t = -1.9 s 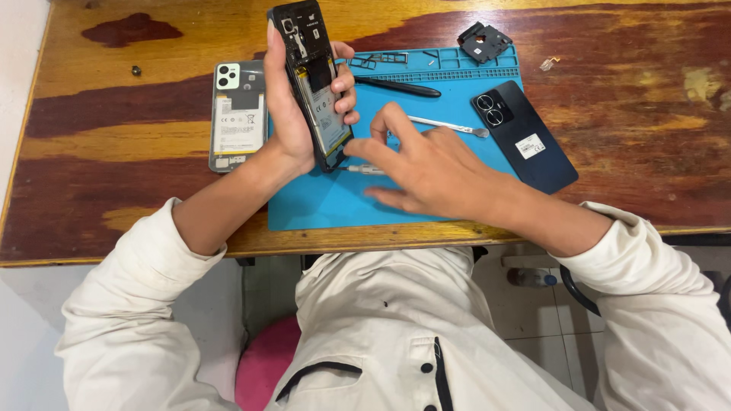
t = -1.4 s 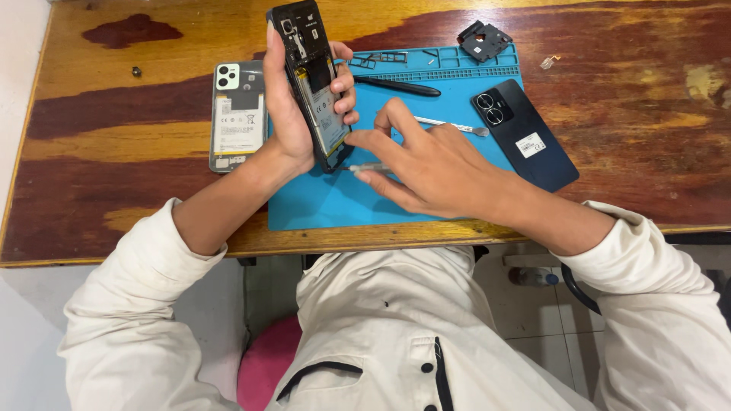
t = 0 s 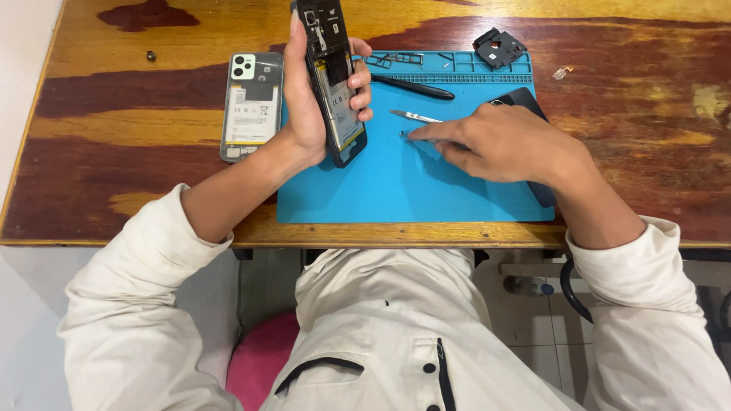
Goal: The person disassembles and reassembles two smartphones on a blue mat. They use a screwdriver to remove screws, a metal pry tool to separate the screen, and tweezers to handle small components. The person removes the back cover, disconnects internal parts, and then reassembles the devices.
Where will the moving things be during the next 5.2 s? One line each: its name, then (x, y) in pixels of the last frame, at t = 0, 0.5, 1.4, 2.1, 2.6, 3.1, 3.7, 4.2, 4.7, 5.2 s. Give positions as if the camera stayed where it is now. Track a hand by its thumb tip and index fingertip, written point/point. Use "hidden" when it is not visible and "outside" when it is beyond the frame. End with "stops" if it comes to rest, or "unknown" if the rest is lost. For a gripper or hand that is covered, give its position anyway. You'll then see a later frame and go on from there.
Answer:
silver precision screwdriver: (443, 140) (385, 157) (385, 166) (379, 163) (383, 163) (395, 158) (370, 160) (359, 164) (366, 158) (361, 165)
left hand: (287, 21)/(367, 60) (284, 20)/(366, 58) (291, 27)/(368, 59) (294, 22)/(369, 57) (291, 18)/(367, 59) (282, 17)/(362, 59) (289, 31)/(357, 61) (291, 37)/(358, 62) (285, 30)/(357, 60) (294, 40)/(363, 60)
right hand: (446, 150)/(419, 134) (385, 167)/(377, 154) (382, 176)/(375, 165) (381, 177)/(362, 143) (381, 180)/(362, 143) (407, 162)/(384, 135) (367, 173)/(356, 162) (364, 178)/(356, 161) (364, 171)/(354, 159) (364, 180)/(360, 166)

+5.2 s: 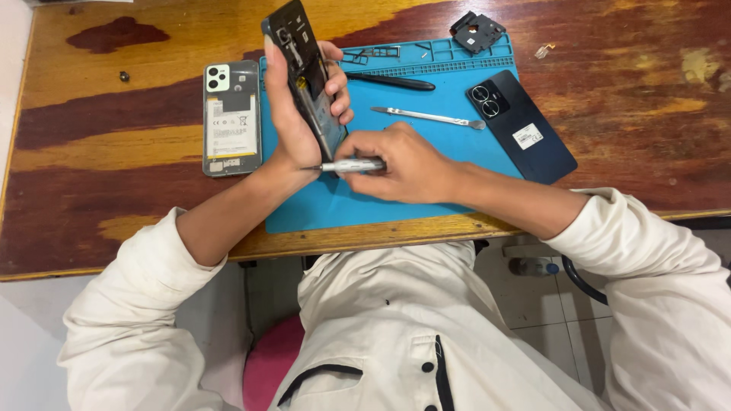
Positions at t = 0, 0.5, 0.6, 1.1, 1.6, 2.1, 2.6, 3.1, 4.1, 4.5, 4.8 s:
silver precision screwdriver: (346, 166) (366, 154) (362, 152) (342, 169) (336, 178) (332, 185) (339, 178) (364, 151) (362, 157) (377, 133) (357, 161)
left hand: (262, 47)/(337, 58) (242, 28)/(338, 64) (241, 29)/(338, 64) (245, 39)/(332, 57) (253, 41)/(339, 61) (264, 49)/(348, 66) (250, 38)/(340, 61) (240, 30)/(337, 64) (239, 29)/(336, 57) (237, 29)/(335, 57) (246, 34)/(334, 57)
right hand: (350, 181)/(345, 167) (357, 166)/(366, 155) (353, 169)/(355, 155) (349, 181)/(333, 164) (351, 185)/(333, 161) (347, 193)/(333, 165) (348, 188)/(343, 165) (358, 162)/(369, 152) (357, 177)/(347, 140) (385, 149)/(374, 127) (362, 171)/(342, 159)

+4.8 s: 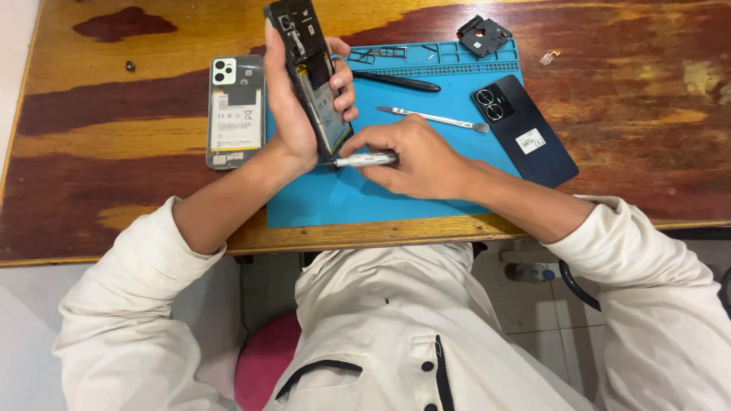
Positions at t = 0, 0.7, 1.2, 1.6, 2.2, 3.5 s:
black smartphone with exposed battery: (311, 82) (311, 82) (314, 85) (309, 86) (308, 83) (303, 62)
silver precision screwdriver: (361, 160) (349, 165) (341, 170) (350, 155) (385, 115) (402, 104)
left hand: (257, 28)/(343, 55) (266, 33)/(339, 55) (272, 48)/(343, 60) (264, 36)/(340, 57) (251, 22)/(336, 53) outside/(327, 30)
right hand: (366, 170)/(346, 157) (352, 178)/(343, 158) (346, 182)/(346, 164) (353, 168)/(349, 152) (376, 139)/(368, 130) (413, 117)/(398, 106)

